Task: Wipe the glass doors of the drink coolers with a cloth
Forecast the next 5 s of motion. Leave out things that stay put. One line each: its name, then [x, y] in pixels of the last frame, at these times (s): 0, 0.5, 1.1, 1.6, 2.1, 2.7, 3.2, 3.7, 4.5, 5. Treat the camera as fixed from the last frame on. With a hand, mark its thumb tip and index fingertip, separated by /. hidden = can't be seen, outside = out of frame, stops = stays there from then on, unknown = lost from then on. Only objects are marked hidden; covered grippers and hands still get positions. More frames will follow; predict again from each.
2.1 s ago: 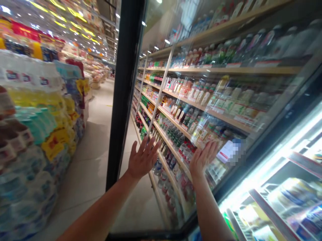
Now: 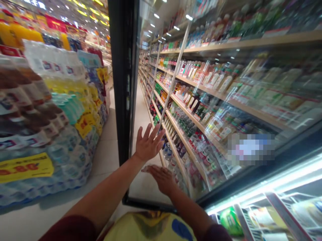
beige cleaning cloth: [154, 169] [185, 157] [212, 155] [234, 151] [215, 129] [186, 115] [206, 126] [220, 145] [251, 156] [242, 160]
right hand: [157, 176]/[149, 169] [178, 161]/[179, 152] [200, 160]/[207, 151] [219, 154]/[236, 148] [199, 139]/[212, 129] [175, 126]/[183, 111] [192, 135]/[205, 123] [206, 148]/[220, 140] [236, 159]/[254, 155] [228, 160]/[247, 158]

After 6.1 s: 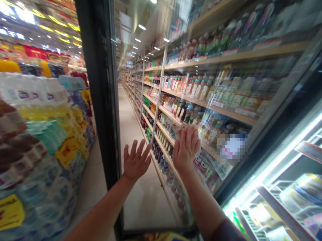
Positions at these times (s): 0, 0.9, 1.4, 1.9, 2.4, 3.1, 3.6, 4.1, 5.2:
beige cleaning cloth: [186, 131] [218, 131] [221, 139] [219, 145] [217, 155] [183, 156] [166, 139] [152, 124] [216, 124]
right hand: [175, 145]/[181, 131] [203, 141]/[214, 130] [208, 147]/[220, 138] [204, 153]/[215, 144] [204, 163]/[212, 154] [178, 161]/[182, 150] [164, 145]/[166, 132] [152, 133]/[149, 117] [203, 135]/[213, 123]

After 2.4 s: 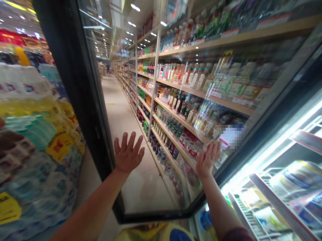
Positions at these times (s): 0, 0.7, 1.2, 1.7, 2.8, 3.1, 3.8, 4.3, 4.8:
beige cleaning cloth: [212, 147] [178, 149] [159, 133] [142, 117] [212, 116] [190, 141] [178, 137] [182, 136] [150, 142]
black-framed glass cooler door: [162, 102] [163, 103] [163, 103] [163, 103] [160, 102] [161, 102] [162, 104] [162, 104] [165, 109]
left hand: [143, 147]/[143, 138] [143, 148]/[143, 139] [144, 148]/[143, 139] [143, 148]/[141, 139] [142, 147]/[142, 139] [143, 148]/[143, 138] [143, 150]/[142, 141] [143, 150]/[142, 141] [154, 168]/[154, 155]
right hand: [199, 155]/[207, 146] [173, 154]/[176, 144] [157, 139]/[158, 125] [143, 126]/[137, 110] [198, 127]/[209, 114] [185, 146]/[194, 136] [169, 150]/[171, 138] [170, 147]/[175, 134] [158, 159]/[161, 141]

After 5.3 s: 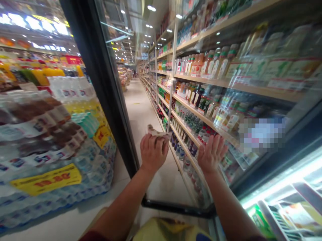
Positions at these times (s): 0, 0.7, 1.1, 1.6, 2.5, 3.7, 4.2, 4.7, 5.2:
beige cleaning cloth: [157, 136] [154, 159] [142, 124] [138, 110] [143, 101] [133, 93] [134, 86] [143, 90] [149, 93]
black-framed glass cooler door: [182, 100] [184, 101] [186, 101] [190, 99] [186, 98] [184, 86] stops
left hand: [166, 143]/[164, 139] [161, 161]/[161, 154] [152, 134]/[145, 122] [148, 122]/[142, 108] [155, 117]/[156, 102] [151, 112]/[145, 93] [154, 109]/[148, 88] [161, 112]/[157, 91] [168, 115]/[166, 95]

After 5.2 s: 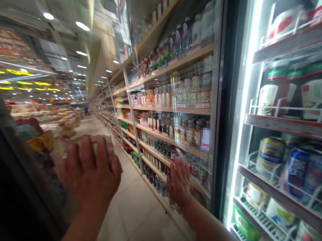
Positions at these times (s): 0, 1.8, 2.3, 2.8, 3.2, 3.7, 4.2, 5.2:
beige cleaning cloth: [88, 146] [102, 130] [101, 134] [99, 138] [86, 139] [69, 146] [84, 141] [93, 144]
black-framed glass cooler door: [135, 125] [140, 139] [138, 138] [137, 137] [137, 128] [133, 129] [132, 127] [128, 126]
left hand: [121, 159]/[107, 143] [125, 148]/[116, 145] unknown
right hand: [170, 177]/[172, 163] [196, 185]/[181, 173] unknown

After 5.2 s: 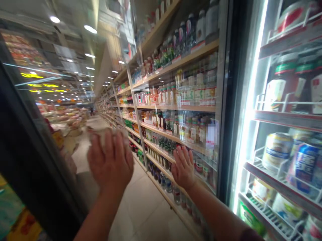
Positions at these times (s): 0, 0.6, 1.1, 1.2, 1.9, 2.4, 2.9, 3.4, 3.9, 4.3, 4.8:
beige cleaning cloth: [108, 139] [143, 166] [140, 162] [115, 144] [108, 153] [148, 127] [143, 136] [153, 126] [143, 132] [143, 138] [147, 134]
black-framed glass cooler door: [137, 123] [137, 124] [137, 123] [137, 123] [137, 124] [139, 123] [143, 124] [144, 125] [141, 121] stops
left hand: [134, 151]/[127, 136] [149, 167]/[152, 153] [147, 165]/[149, 152] [136, 156]/[133, 143] [132, 158]/[120, 146] [152, 135]/[152, 119] [154, 144]/[154, 129] [160, 137]/[162, 121] [153, 143]/[155, 129] [150, 145]/[153, 131] [152, 144]/[157, 130]
right hand: [175, 163]/[176, 151] [176, 164]/[176, 152] [176, 164]/[176, 151] [176, 164]/[176, 151] [172, 165]/[175, 153] [172, 165]/[174, 152] [170, 121]/[176, 103] [171, 122]/[177, 104] [174, 123]/[176, 107] stops

